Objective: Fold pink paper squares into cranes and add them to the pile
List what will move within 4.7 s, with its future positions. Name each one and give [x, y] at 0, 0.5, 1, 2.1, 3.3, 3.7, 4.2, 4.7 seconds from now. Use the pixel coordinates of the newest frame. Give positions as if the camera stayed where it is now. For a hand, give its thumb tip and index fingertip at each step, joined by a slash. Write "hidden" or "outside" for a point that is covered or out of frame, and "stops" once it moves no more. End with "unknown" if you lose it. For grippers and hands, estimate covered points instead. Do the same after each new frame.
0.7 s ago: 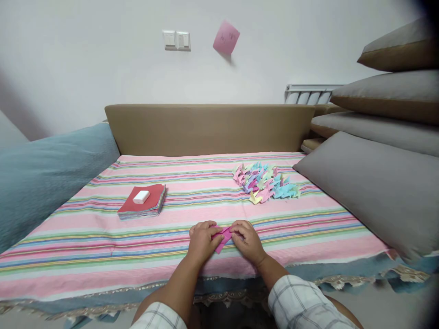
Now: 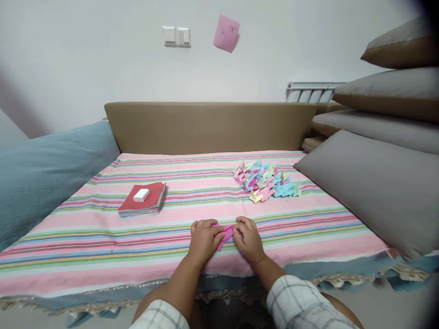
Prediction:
left hand: [223, 234]/[225, 228] [223, 234]/[226, 228] [224, 234]/[226, 227] [213, 241]/[214, 236] [214, 237]/[211, 241] [213, 239]/[211, 241] [212, 238]/[209, 241] [210, 238]/[206, 242]
right hand: [236, 230]/[233, 230] [235, 228]/[233, 225] [235, 227]/[235, 229] [227, 253]/[221, 240] stops

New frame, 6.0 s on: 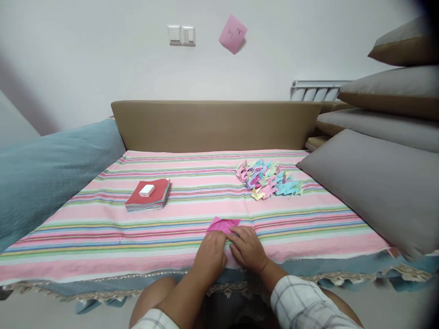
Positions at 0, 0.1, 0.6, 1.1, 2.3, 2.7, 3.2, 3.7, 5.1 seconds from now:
left hand: [218, 255]/[229, 239] [219, 254]/[230, 234] [221, 252]/[231, 232] [221, 251]/[231, 233] [223, 251]/[231, 233] [224, 251]/[232, 234] [227, 250]/[234, 232] [227, 251]/[233, 232] [224, 253]/[232, 232]
right hand: [232, 244]/[226, 235] [237, 236]/[234, 228] [233, 226]/[236, 230] [234, 224]/[237, 231] [237, 223]/[241, 232] [237, 223]/[241, 231] [234, 225]/[237, 229] [238, 225]/[238, 226] [237, 222]/[233, 222]

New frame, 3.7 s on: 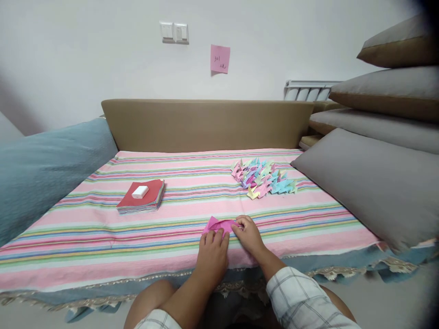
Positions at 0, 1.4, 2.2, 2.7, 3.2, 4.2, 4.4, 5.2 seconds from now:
left hand: [224, 251]/[229, 233] [220, 254]/[228, 232] [221, 246]/[227, 236] [233, 247]/[230, 227] [232, 248]/[229, 227] [208, 228]/[210, 225] [208, 228]/[209, 228] [205, 229]/[207, 229]
right hand: [234, 225]/[235, 227] [234, 222]/[229, 222] [235, 225]/[227, 224] [235, 225]/[227, 224] [239, 226]/[230, 223] [226, 231]/[219, 223] stops

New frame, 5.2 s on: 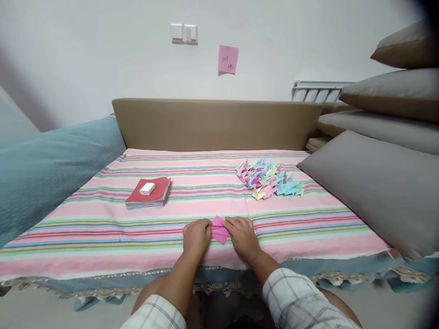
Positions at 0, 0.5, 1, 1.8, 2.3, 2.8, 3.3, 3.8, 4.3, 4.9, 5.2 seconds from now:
left hand: [209, 227]/[212, 227] [216, 229]/[215, 227] [216, 226]/[217, 223] [213, 228]/[220, 226] [213, 229]/[221, 225] [215, 228]/[221, 225] [210, 229]/[212, 227] [209, 229]/[215, 227] [204, 233]/[210, 230] [207, 231]/[206, 235] [201, 231]/[202, 233]

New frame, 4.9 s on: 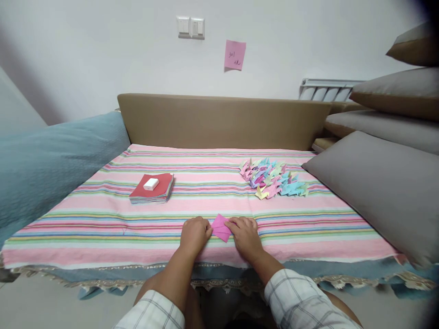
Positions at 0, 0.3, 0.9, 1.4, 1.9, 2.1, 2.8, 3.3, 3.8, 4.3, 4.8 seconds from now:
magenta origami paper: [221, 228] [220, 228] [223, 228] [227, 224] stops
left hand: [209, 228]/[208, 231] [203, 228]/[204, 230] [218, 228]/[223, 224] [234, 250]/[231, 225] [234, 250]/[230, 224] [234, 251]/[229, 225] [234, 255]/[234, 227] unknown
right hand: [232, 229]/[224, 223] [233, 230]/[225, 224] [232, 229]/[224, 222] [239, 225]/[235, 216] [236, 217]/[237, 223] [236, 217]/[237, 223] [229, 216]/[235, 224] [229, 216]/[234, 223] [235, 209]/[240, 223] [236, 214]/[243, 224] [236, 216]/[243, 225]

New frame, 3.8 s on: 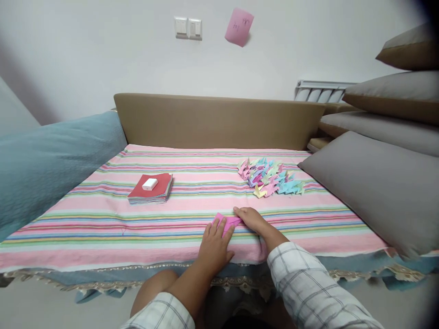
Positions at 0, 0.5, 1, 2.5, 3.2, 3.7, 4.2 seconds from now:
right hand: [234, 208]/[239, 221] [235, 213]/[242, 223] [235, 215]/[242, 223] [226, 219]/[229, 219] stops

